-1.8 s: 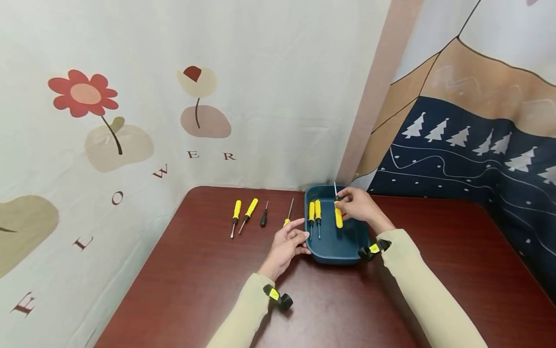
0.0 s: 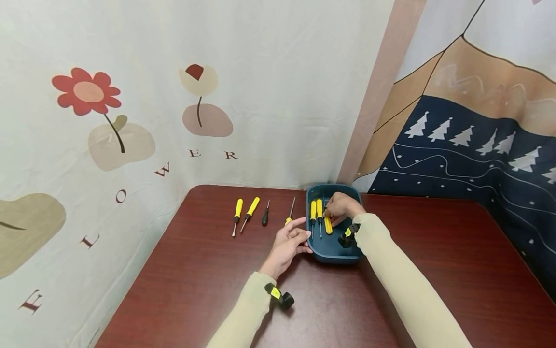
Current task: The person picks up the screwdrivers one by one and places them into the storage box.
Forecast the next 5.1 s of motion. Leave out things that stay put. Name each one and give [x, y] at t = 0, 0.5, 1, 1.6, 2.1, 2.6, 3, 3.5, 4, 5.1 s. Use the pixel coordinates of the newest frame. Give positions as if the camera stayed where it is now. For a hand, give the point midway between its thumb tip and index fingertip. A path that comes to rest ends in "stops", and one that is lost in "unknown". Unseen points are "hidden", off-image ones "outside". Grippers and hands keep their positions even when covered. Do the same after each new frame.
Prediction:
left hand: [301, 225] [301, 226] [301, 225] [301, 225] [301, 226] [301, 225] [301, 225] [301, 227] [294, 223] [264, 205]
right hand: [318, 216] [317, 216] [318, 211] [319, 205] [333, 199] [353, 200] [357, 207] [358, 214] stops

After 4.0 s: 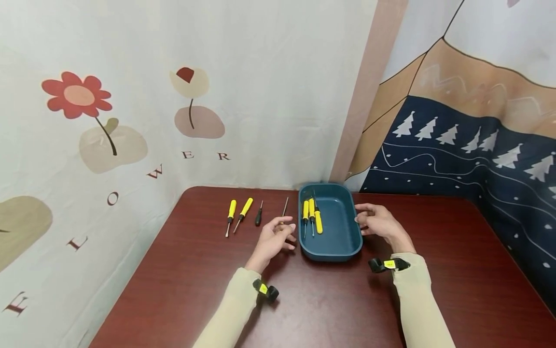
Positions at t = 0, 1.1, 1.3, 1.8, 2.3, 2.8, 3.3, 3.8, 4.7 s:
yellow and black flathead screwdriver: [230, 216] [230, 216] [230, 216] [230, 216] [231, 214] [230, 214] [230, 214] [231, 211] [247, 204]
left hand: [286, 222] [256, 205] [247, 202] [230, 201] [226, 205] [225, 206] [224, 206] [224, 202] [239, 195]

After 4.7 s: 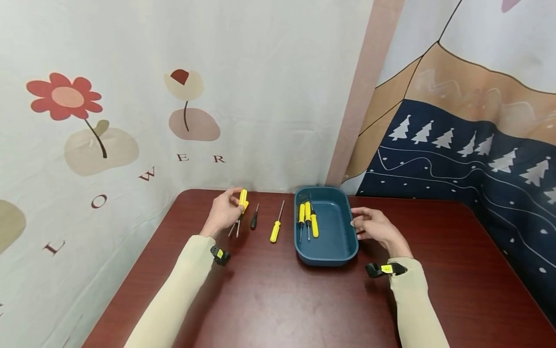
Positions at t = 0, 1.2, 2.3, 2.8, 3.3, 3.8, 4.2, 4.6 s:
yellow and black flathead screwdriver: [241, 208] [275, 207] [306, 208] [315, 207] [320, 205] [321, 207] [321, 207] [321, 219]
left hand: [235, 198] [269, 197] [300, 197] [311, 197] [316, 195] stops

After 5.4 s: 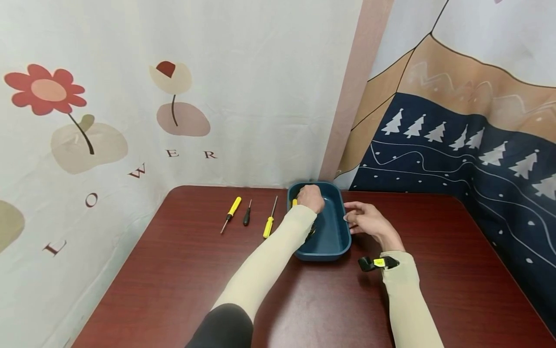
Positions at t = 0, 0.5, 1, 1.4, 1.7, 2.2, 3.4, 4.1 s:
left hand: [310, 203] [309, 202] [308, 200] [316, 196] [322, 195] [320, 195] [283, 186] [252, 185]

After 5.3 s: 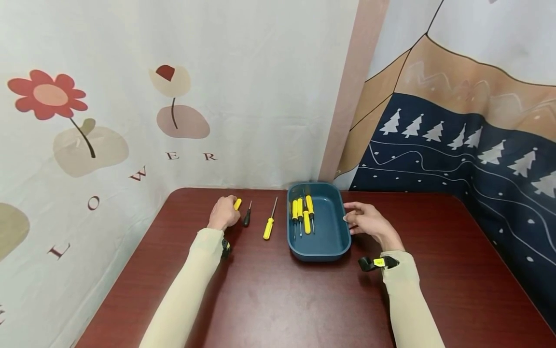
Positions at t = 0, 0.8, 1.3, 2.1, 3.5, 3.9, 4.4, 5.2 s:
yellow and black screwdriver: [235, 208] [236, 208] [238, 208] [246, 208] [272, 204] [281, 203] [292, 200] [306, 202]
left hand: [227, 205] [229, 205] [230, 202] [239, 199] [266, 194] [275, 193] [287, 192] [302, 194]

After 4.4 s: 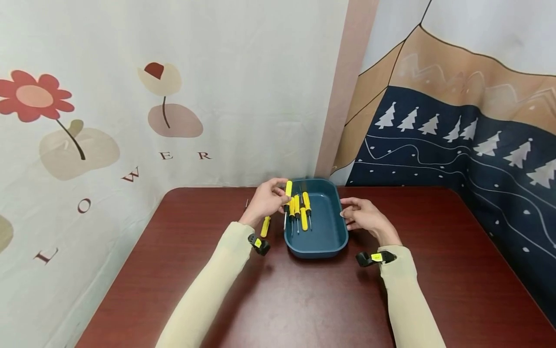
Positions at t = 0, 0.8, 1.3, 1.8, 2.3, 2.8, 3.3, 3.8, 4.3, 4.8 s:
yellow and black screwdriver: [288, 198] [302, 200] [306, 199] [309, 202] [312, 202] [313, 213] [314, 221] stops
left hand: [283, 189] [298, 192] [302, 193] [304, 194] [307, 195] [310, 199] [313, 199] [312, 199] [312, 199] [318, 200]

